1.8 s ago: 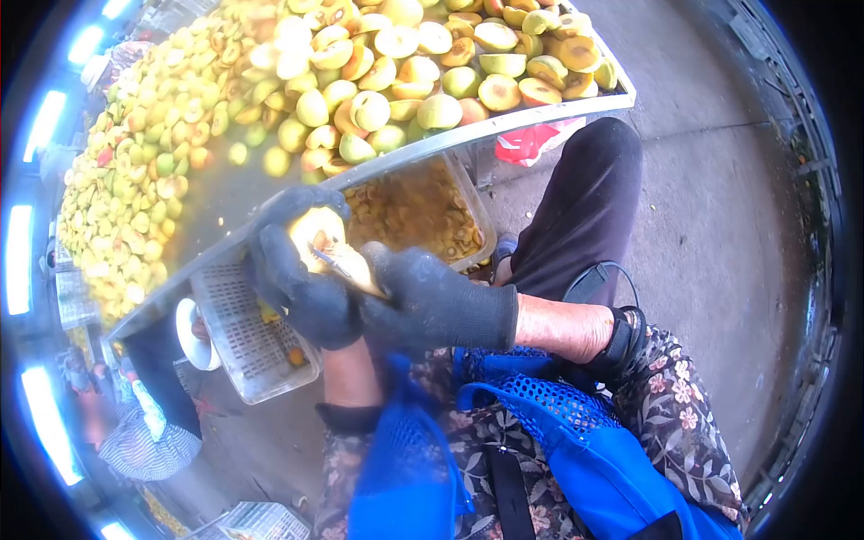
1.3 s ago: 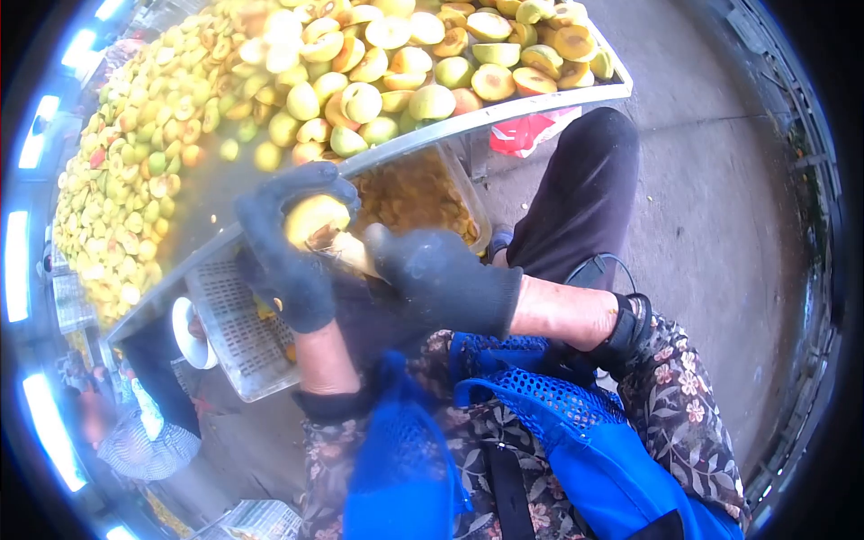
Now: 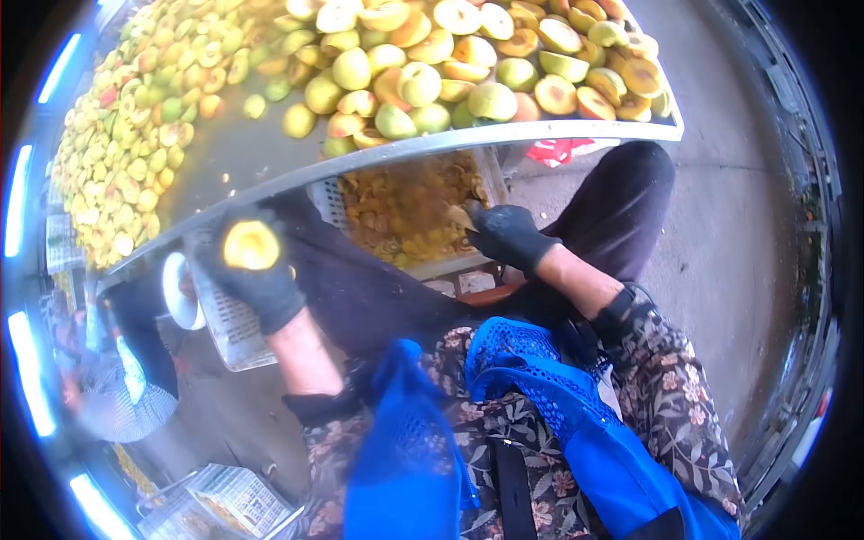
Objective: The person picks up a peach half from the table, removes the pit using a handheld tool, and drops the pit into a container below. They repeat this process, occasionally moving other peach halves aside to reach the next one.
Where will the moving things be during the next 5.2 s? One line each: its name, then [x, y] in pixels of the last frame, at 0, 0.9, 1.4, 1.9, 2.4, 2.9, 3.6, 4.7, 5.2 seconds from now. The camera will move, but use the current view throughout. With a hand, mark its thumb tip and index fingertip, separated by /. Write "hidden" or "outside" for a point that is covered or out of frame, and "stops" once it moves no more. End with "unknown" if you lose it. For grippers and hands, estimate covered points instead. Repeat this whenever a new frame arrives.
wooden-handled pitting tool: [462, 217] [402, 217] [378, 240] [396, 262] [394, 258] [466, 232] [469, 238] [367, 283] [381, 278]
yellow peach half: [298, 120] [275, 170] [346, 199] [372, 240] [373, 224] [235, 258] hidden hidden hidden
yellow peach half: [323, 93] [323, 93] [323, 93] [323, 93] [323, 93] [323, 93] [294, 106] [317, 265] [338, 263]
left hand: [209, 242]/[235, 203] [293, 157]/[261, 139] [361, 173]/[318, 148] [289, 218]/[348, 178] [281, 185]/[360, 172] [216, 242]/[214, 224] [294, 91]/[284, 77] [286, 261]/[321, 213] [255, 224]/[351, 217]
right hand: [476, 232]/[471, 224] [410, 252]/[421, 229] [388, 280]/[389, 239] [412, 297]/[403, 279] [411, 299]/[417, 312] [479, 247]/[486, 238] [481, 253]/[488, 239] [378, 324]/[381, 307] [404, 309]/[403, 289]

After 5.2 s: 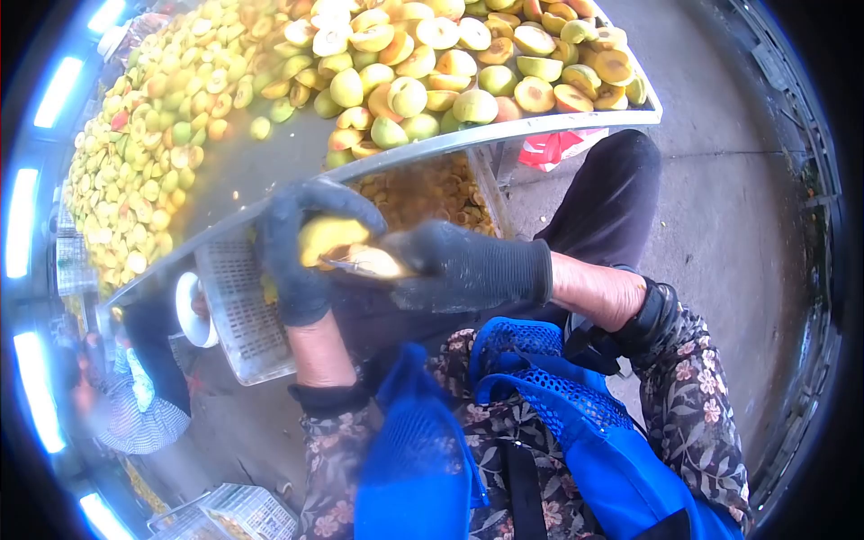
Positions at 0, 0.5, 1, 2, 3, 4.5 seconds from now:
wooden-handled pitting tool: [374, 262] [373, 240] [430, 213] [450, 225] [380, 231] [406, 234]
yellow peach half: [331, 239] [343, 204] [273, 242] hidden hidden hidden
yellow-orange peach half: hidden hidden hidden [292, 142] [342, 202] [372, 201]
left hand: [260, 204]/[342, 201] [292, 184]/[333, 168] [237, 242]/[251, 213] [309, 135]/[292, 111] [325, 179]/[321, 170] [347, 190]/[355, 184]
right hand: [395, 288]/[396, 273] [401, 249]/[399, 236] [446, 229]/[453, 218] [461, 240]/[464, 224] [390, 265]/[369, 223] [421, 265]/[406, 246]

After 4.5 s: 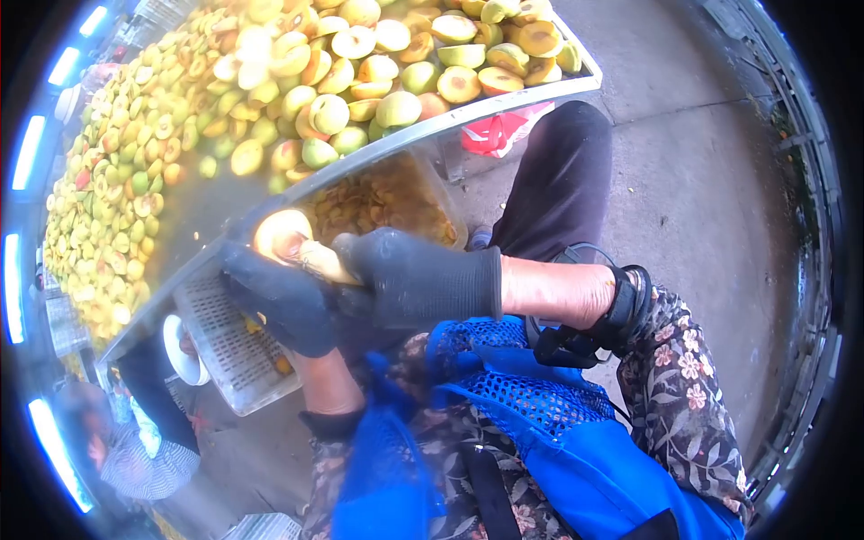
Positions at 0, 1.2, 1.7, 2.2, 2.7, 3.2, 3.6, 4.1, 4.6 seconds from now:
wooden-handled pitting tool: [324, 262] [311, 271] [326, 286] [317, 276] [381, 239] [398, 255] [397, 263] [422, 242] [300, 233]
yellow-orange peach half: [283, 236] [266, 250] [278, 264] [263, 252] [218, 306] hidden hidden hidden hidden
blushed yellow peach half: [286, 155] [286, 155] [286, 155] [286, 155] [286, 155] [286, 155] [286, 155] [289, 152] [239, 232]
left hand: [255, 232]/[267, 222] [215, 247]/[239, 212] [215, 263]/[280, 231] [213, 241]/[264, 226] [190, 316]/[203, 282] [231, 268]/[225, 263] [246, 289]/[243, 282] [294, 153]/[282, 133] [219, 212]/[199, 198]
right hand: [341, 291]/[329, 272] [323, 305]/[312, 277] [335, 318]/[338, 308] [334, 306]/[332, 280] [388, 258]/[381, 238] [412, 275]/[408, 265] [413, 301]/[410, 270] [423, 259]/[430, 242] [319, 265]/[309, 227]

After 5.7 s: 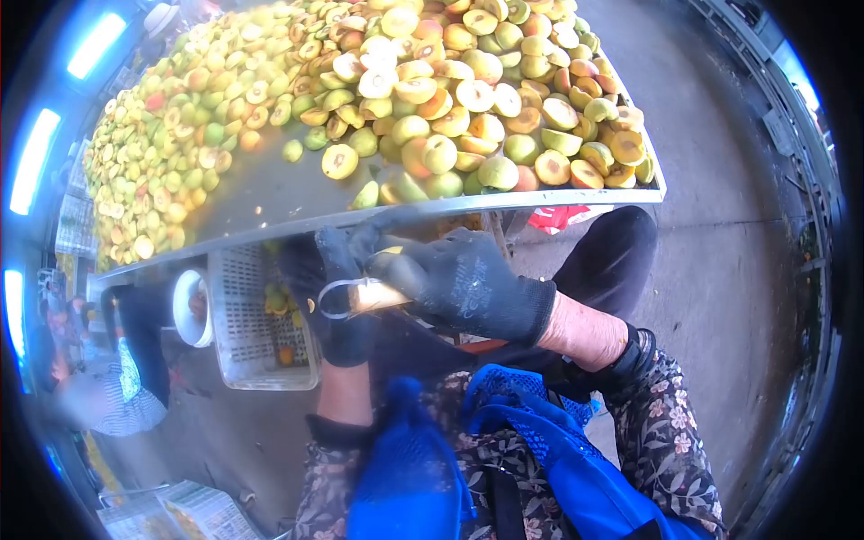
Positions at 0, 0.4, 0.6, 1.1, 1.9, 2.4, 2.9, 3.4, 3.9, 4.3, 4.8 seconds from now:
wooden-handled pitting tool: [377, 294] [407, 281] [399, 289] [401, 288] [398, 302] [465, 277] [455, 258] [420, 213] [398, 293] [401, 294] [394, 293]
blushed yellow peach half: [387, 254] [366, 267] [367, 270] [372, 268] [374, 273] hidden hidden hidden hidden hidden hidden
yellow-green peach half: [365, 196] [365, 196] [365, 196] [365, 196] [365, 196] [365, 196] [348, 182] [386, 240] [365, 278] [373, 274] [370, 265]
left hand: [334, 237]/[329, 225] [293, 240]/[366, 205] [285, 244]/[365, 204] [296, 246]/[353, 203] [302, 237]/[397, 222] [268, 241]/[260, 233] [337, 161]/[344, 159] [384, 238]/[361, 209] [313, 249]/[335, 198] [310, 230]/[360, 192] [307, 236]/[374, 215]
right hand: [404, 296]/[380, 270] [417, 308]/[390, 274] [408, 316]/[415, 290] [401, 319]/[410, 306] [404, 332]/[395, 314] [475, 287]/[477, 277] [460, 276]/[454, 251] [402, 231]/[402, 251] [406, 322]/[405, 295] [403, 318]/[406, 304] [398, 315]/[396, 317]

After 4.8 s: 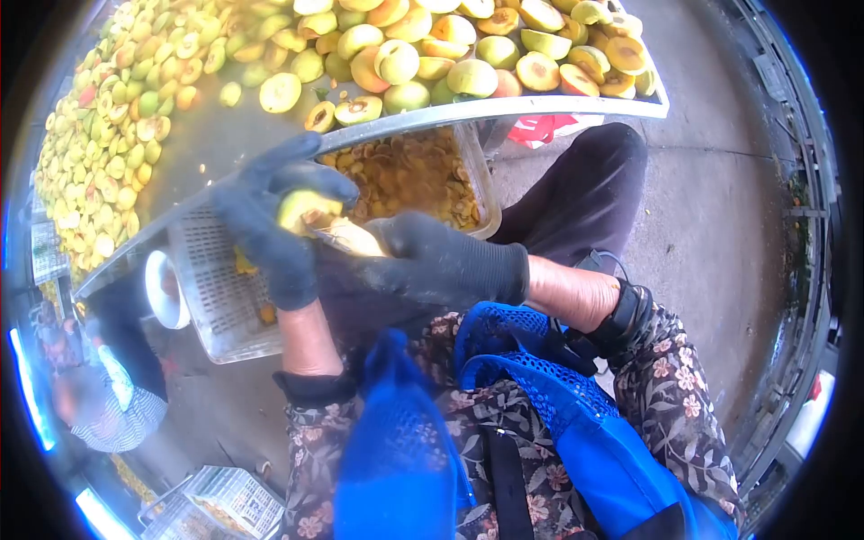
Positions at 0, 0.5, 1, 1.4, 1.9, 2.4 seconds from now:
wooden-handled pitting tool: [354, 239] [369, 233] [444, 218] [445, 205] [381, 168] [359, 237]
yellow-green peach half: [309, 212] [326, 186] hidden hidden hidden hidden
small yellow peach half: [320, 117] [320, 117] [320, 117] [322, 112] [267, 159] [278, 227]
left hand: [214, 193]/[311, 142] [218, 179]/[290, 118] [265, 146]/[259, 127] [326, 111]/[319, 97] [246, 145]/[256, 119] [170, 261]/[228, 126]
right hand: [361, 268]/[361, 268] [396, 265]/[407, 284] [456, 231]/[463, 222] [451, 223]/[455, 205] [388, 203]/[399, 183] [368, 278]/[363, 231]

